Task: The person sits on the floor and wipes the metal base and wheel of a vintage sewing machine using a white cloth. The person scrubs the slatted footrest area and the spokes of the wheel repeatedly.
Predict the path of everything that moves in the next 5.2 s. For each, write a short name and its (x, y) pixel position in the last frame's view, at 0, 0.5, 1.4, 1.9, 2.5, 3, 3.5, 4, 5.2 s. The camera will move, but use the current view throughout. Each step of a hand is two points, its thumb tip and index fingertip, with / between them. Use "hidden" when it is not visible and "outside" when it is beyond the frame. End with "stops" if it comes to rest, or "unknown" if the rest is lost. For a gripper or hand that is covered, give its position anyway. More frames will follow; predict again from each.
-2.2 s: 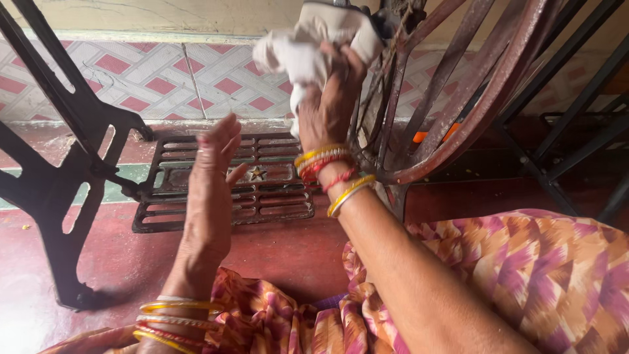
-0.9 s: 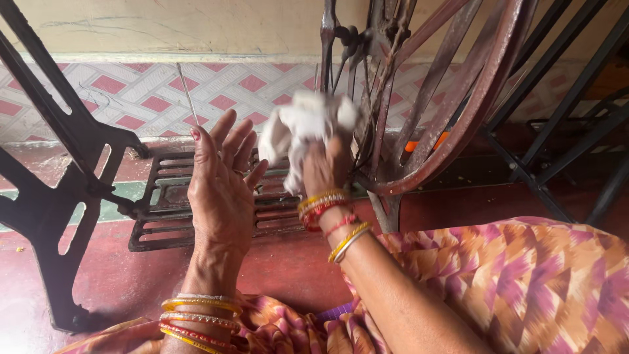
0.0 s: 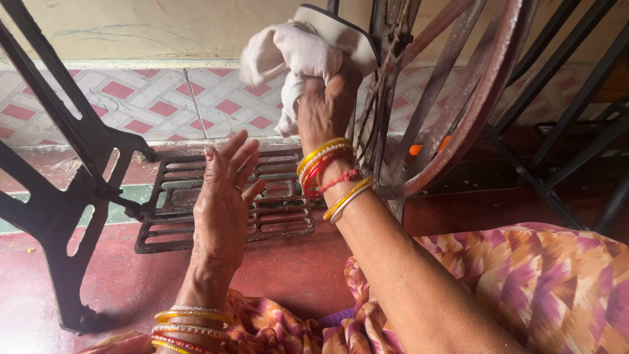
white cloth: (307, 53) (310, 143) (306, 65) (314, 158) (311, 148) (304, 55) (311, 144) (309, 132) (309, 44)
right hand: (317, 81)/(329, 69) (316, 150)/(324, 140) (315, 87)/(326, 73) (323, 168)/(331, 148) (312, 149)/(329, 129) (315, 79)/(323, 60) (320, 150)/(328, 136) (321, 152)/(330, 127) (320, 60)/(325, 58)

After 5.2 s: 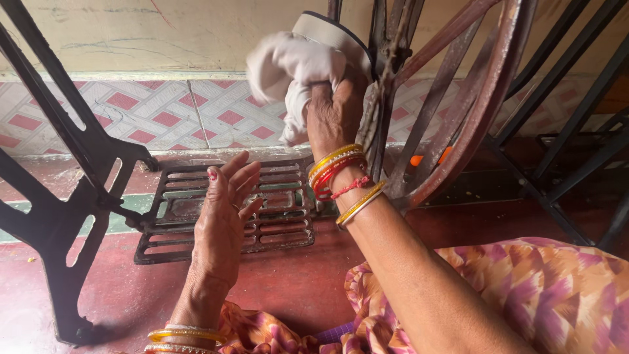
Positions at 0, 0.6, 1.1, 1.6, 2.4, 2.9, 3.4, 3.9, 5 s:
white cloth: (309, 63) (311, 87) (317, 148) (314, 103) (311, 109) (304, 99) (310, 172) (306, 122) (311, 156)
left hand: (209, 174)/(246, 155) (210, 178)/(245, 158) (211, 180)/(246, 160) (214, 179)/(249, 159) (216, 183)/(252, 162) (217, 180)/(253, 163) (219, 180)/(254, 160) (222, 181)/(255, 164) (230, 181)/(258, 165)
right hand: (319, 78)/(324, 75) (323, 113)/(334, 77) (316, 180)/(320, 150) (322, 128)/(341, 99) (314, 126)/(327, 116) (317, 107)/(344, 84) (310, 185)/(327, 162) (314, 132)/(343, 114) (320, 162)/(335, 139)

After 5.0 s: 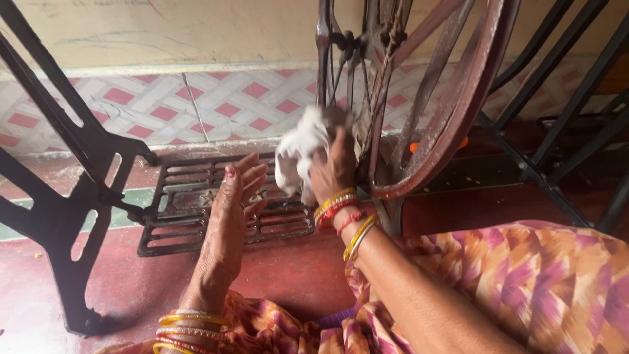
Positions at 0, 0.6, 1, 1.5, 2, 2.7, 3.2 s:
white cloth: (307, 144) (312, 159) (293, 67) (306, 124) (312, 159) (306, 145) (288, 68)
left hand: (225, 169)/(254, 153) (229, 172)/(257, 158) (229, 173)/(258, 160) (234, 173)/(260, 160) (238, 171)/(263, 159) (242, 173)/(269, 160) (245, 176)/(269, 165)
right hand: (316, 149)/(330, 125) (322, 163)/(333, 139) (313, 78)/(337, 63) (314, 126)/(342, 102) (316, 163)/(330, 144) (319, 153)/(323, 133) (307, 65)/(345, 54)

